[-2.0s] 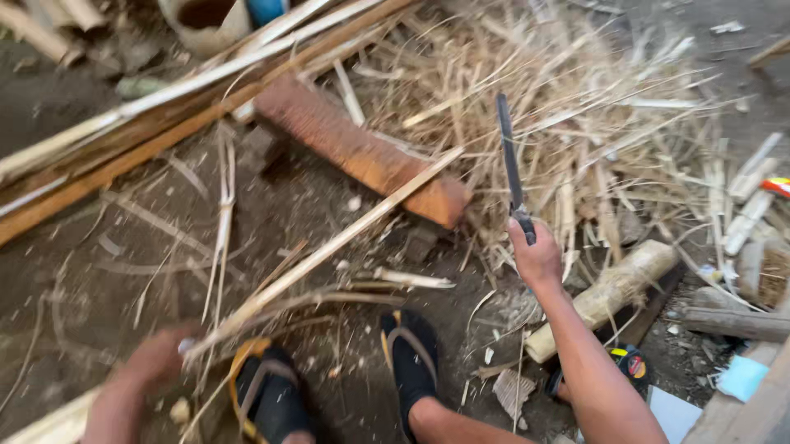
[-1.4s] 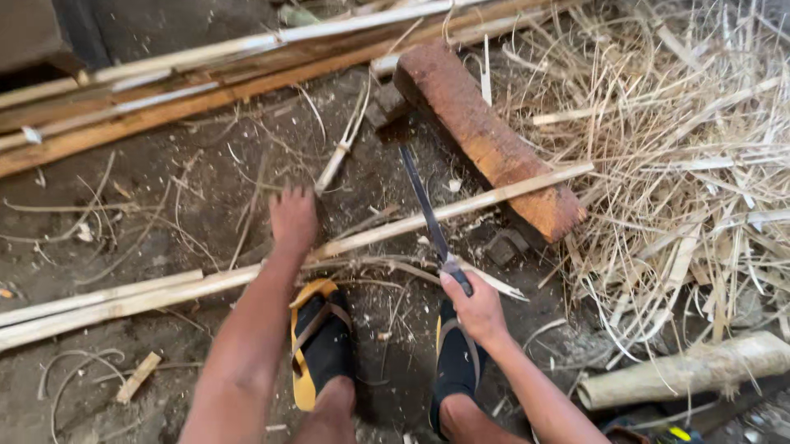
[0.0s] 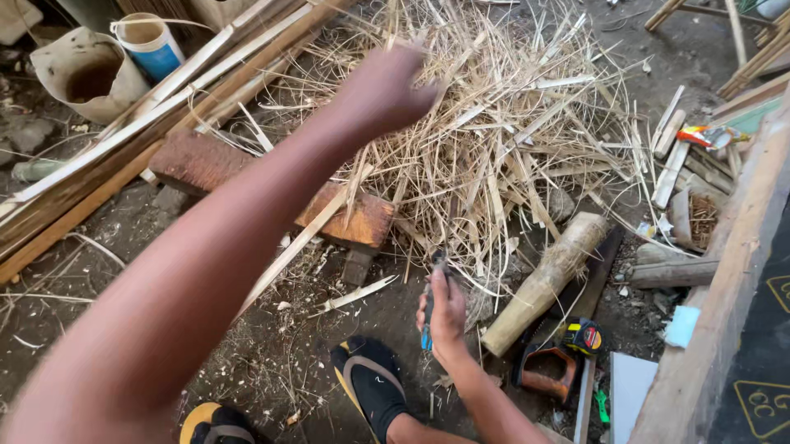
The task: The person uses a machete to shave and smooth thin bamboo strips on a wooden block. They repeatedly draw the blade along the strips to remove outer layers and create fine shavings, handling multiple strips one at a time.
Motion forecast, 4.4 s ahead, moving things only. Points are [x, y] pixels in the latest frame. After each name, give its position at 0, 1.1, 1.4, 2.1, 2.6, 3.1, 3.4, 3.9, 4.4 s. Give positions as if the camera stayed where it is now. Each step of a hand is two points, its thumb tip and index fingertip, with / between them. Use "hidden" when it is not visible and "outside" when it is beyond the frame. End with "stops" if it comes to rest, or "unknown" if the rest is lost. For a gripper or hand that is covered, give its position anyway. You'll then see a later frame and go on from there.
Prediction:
machete: [438, 265] [400, 265] [385, 241] [374, 241] [340, 252] [322, 275] [250, 336] [308, 245] [356, 197]
long thin bamboo strip: [290, 253] [354, 206] [346, 197] [330, 208] [282, 234] [345, 195] [346, 183] [345, 178] [327, 199]
left hand: [434, 102]/[410, 71] [148, 397]/[126, 373] [223, 325]/[222, 316] [213, 346]/[205, 334] [141, 400]/[102, 374] [203, 345]/[196, 338] [199, 346]/[192, 361] [161, 372]/[156, 383] [125, 405]/[119, 412]
right hand: [439, 275]/[429, 288] [397, 278]/[393, 289] [387, 280]/[382, 289] [381, 288]/[382, 301] [355, 310]/[373, 296] [353, 319]/[373, 290] [307, 360]/[325, 329] [328, 302]/[353, 291] [376, 240]/[401, 236]

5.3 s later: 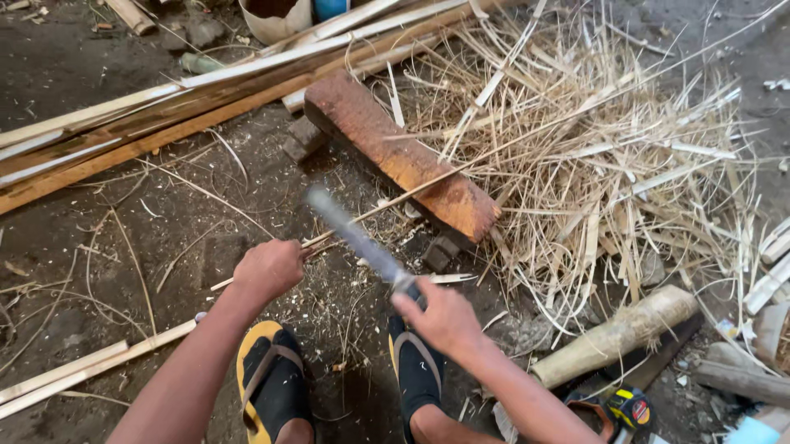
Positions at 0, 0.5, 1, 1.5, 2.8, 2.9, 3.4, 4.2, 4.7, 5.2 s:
machete: [368, 249] [386, 235] [531, 176] [409, 225] [424, 219] [518, 185] [386, 229] [385, 232] [374, 247] [431, 209]
long thin bamboo strip: [488, 155] [454, 166] [438, 186] [505, 155] [461, 174] [455, 189] [469, 164] [456, 171] [452, 173] [464, 168]
left hand: [291, 261]/[289, 264] [250, 280]/[234, 295] [199, 315]/[192, 320] [324, 261]/[304, 280] [243, 292]/[225, 310] [225, 303]/[204, 323] [306, 260]/[294, 267] [276, 281]/[263, 286] [263, 289]/[252, 297] [341, 230]/[341, 247]
right hand: [401, 295]/[416, 284] [431, 274]/[448, 261] [528, 219]/[538, 230] [427, 284]/[441, 283] [461, 271]/[476, 260] [524, 228]/[535, 238] [409, 297]/[428, 285] [406, 293]/[423, 287] [418, 283]/[436, 272] [443, 261]/[455, 263]

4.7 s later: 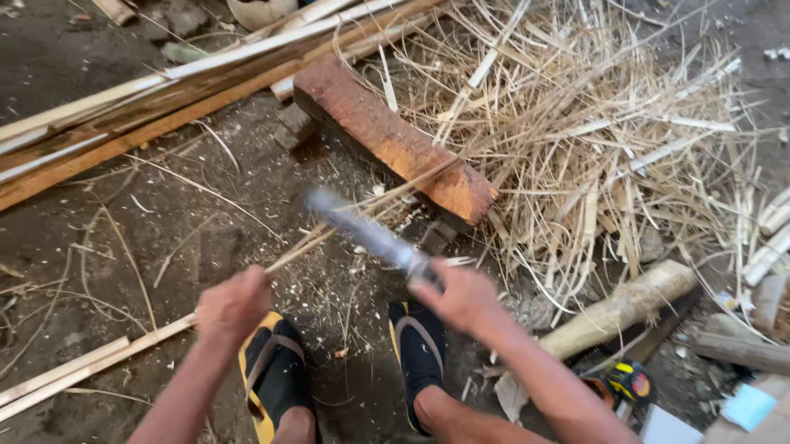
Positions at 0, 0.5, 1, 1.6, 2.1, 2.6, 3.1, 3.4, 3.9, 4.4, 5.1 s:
machete: [374, 238] [431, 197] [412, 215] [452, 189] [384, 238] [414, 204] [437, 182] [428, 191] [354, 267] [437, 189] [476, 179]
long thin bamboo strip: [451, 160] [462, 154] [416, 190] [428, 185] [421, 188] [412, 179] [393, 189] [391, 193] [399, 201] [388, 195] [395, 190]
left hand: [265, 284]/[254, 293] [340, 222]/[342, 239] [278, 282]/[275, 279] [337, 227]/[331, 254] [331, 258]/[332, 266] [260, 288]/[244, 298] [205, 307]/[192, 324] [268, 277]/[259, 281] [298, 261]/[286, 272] [228, 293]/[212, 311] [216, 284]/[198, 287]
right hand: [420, 273]/[437, 261] [445, 250]/[457, 251] [439, 258]/[451, 247] [459, 241]/[473, 250] [430, 271]/[444, 263] [444, 256]/[463, 242] [466, 233]/[480, 227] [453, 243]/[467, 236] [410, 298]/[421, 278] [460, 242]/[475, 237] [497, 233]/[517, 235]

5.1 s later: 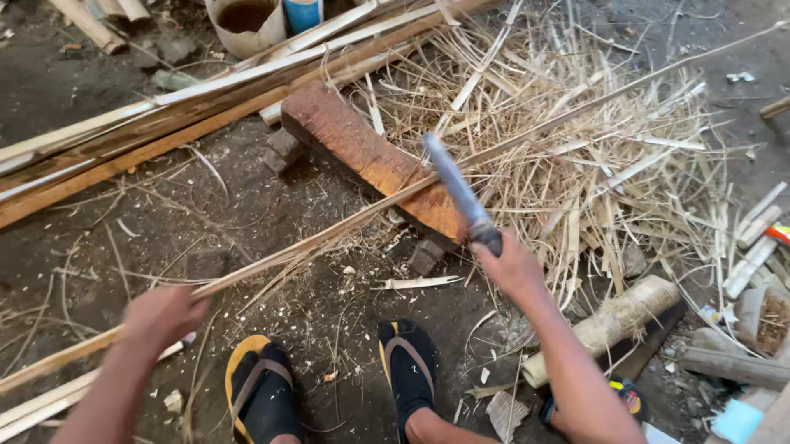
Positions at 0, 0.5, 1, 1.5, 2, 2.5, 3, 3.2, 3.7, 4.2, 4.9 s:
machete: [460, 194] [379, 237] [424, 212] [433, 198] [333, 268] [431, 204] [481, 182] [379, 239] [476, 199] [442, 203] [495, 187]
long thin bamboo strip: [383, 205] [394, 202] [390, 205] [383, 204] [376, 206] [377, 210] [372, 210] [374, 202] [398, 199] [401, 200] [384, 213]
left hand: [205, 301]/[186, 305] [289, 261]/[278, 272] [254, 275]/[234, 298] [258, 287]/[217, 308] [280, 264]/[246, 282] [245, 283]/[221, 303] [196, 309]/[173, 322] [194, 301]/[181, 305] [273, 268]/[262, 268] [353, 229]/[346, 237] [199, 316]/[199, 314]
right hand: [481, 245]/[502, 247] [405, 294]/[430, 289] [444, 266]/[463, 278] [459, 239]/[477, 248] [382, 305]/[406, 290] [438, 256]/[461, 268] [480, 227]/[501, 239] [428, 274]/[451, 271] [487, 251]/[505, 262] [454, 265]/[477, 270] [508, 238]/[529, 251]

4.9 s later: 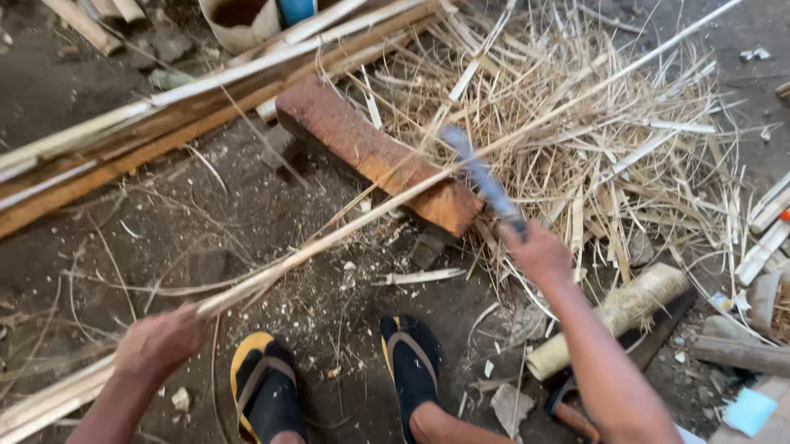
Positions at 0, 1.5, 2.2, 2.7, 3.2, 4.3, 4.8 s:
machete: [485, 183] [418, 229] [477, 183] [367, 250] [360, 262] [363, 237] [343, 282]
long thin bamboo strip: [377, 212] [361, 229] [371, 211] [384, 210] [382, 213] [377, 211] [376, 218]
left hand: [194, 323]/[195, 320] [182, 344]/[173, 350] [253, 300]/[230, 319] [319, 270]/[313, 280] [299, 280]/[291, 293] [298, 267]/[296, 273] [263, 304]/[254, 306]
right hand: [499, 233]/[522, 245] [468, 258]/[491, 252] [495, 238]/[519, 245] [405, 304]/[431, 299] [413, 296]/[438, 289] [395, 297]/[419, 288] [402, 306]/[425, 292]

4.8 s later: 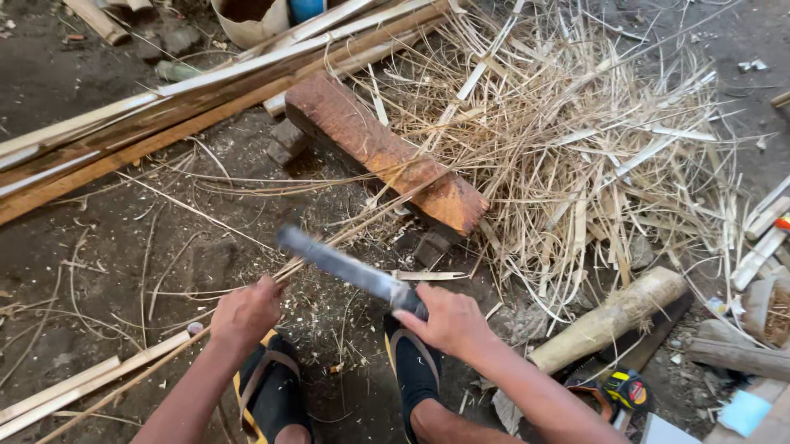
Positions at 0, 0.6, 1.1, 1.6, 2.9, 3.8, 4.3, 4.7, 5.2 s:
machete: [352, 271] [434, 188] [475, 176] [422, 198] [369, 224] [374, 256] [418, 211] [385, 226] [371, 259]
long thin bamboo strip: [385, 210] [381, 199] [396, 197] [390, 197] [378, 202] [378, 213] [379, 207] [390, 201] [384, 210]
left hand: [269, 291]/[260, 293] [198, 324]/[187, 337] [353, 224]/[347, 240] [351, 227]/[340, 246] [312, 247]/[304, 257] [241, 299]/[233, 304] [302, 258]/[283, 268] [320, 243]/[314, 256] [258, 284]/[249, 293]
right hand: [410, 297]/[433, 285] [460, 244]/[481, 251] [486, 223]/[502, 236] [444, 251]/[464, 264] [405, 287]/[428, 280] [433, 283]/[455, 277] [436, 265]/[458, 272] [411, 283]/[432, 280] [431, 278]/[453, 272]

